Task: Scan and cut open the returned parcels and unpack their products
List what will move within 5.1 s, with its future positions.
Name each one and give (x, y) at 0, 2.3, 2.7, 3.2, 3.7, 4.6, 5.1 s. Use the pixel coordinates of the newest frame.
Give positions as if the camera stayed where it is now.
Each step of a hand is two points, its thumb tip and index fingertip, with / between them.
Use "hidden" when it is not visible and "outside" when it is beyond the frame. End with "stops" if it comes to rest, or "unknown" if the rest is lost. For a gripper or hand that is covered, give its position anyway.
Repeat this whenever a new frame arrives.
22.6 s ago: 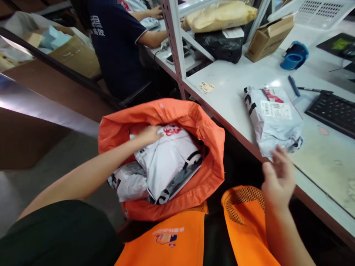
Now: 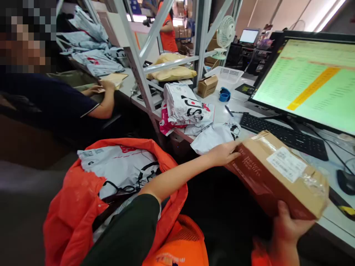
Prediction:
taped cardboard box with beauty print: (277, 176) (267, 143) (302, 148) (294, 144) (253, 143) (279, 163) (261, 143)
left hand: (241, 157)/(244, 143) (266, 165)/(271, 155) (281, 156)/(302, 162) (266, 147)/(287, 148) (233, 147)/(237, 144) (244, 138)/(247, 139) (244, 125)/(240, 125)

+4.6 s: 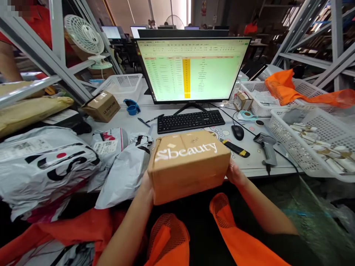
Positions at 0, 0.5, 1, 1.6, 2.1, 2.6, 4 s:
taped cardboard box with beauty print: (189, 164) (173, 150) (175, 150) (175, 154) (180, 160) hidden (184, 153)
black and yellow utility knife: (236, 149) (236, 149) (234, 148) (215, 178) (253, 152) (247, 159) (241, 153)
left hand: (155, 157)/(159, 155) (144, 147)/(144, 146) (192, 167)/(194, 164) (184, 176)/(190, 172) (183, 188)/(189, 186) unknown
right hand: (231, 164)/(213, 149) (214, 158)/(207, 154) (233, 156)/(234, 150) (213, 187)/(209, 170) (248, 157)/(250, 148) (244, 167)/(244, 156) (234, 162)/(233, 150)

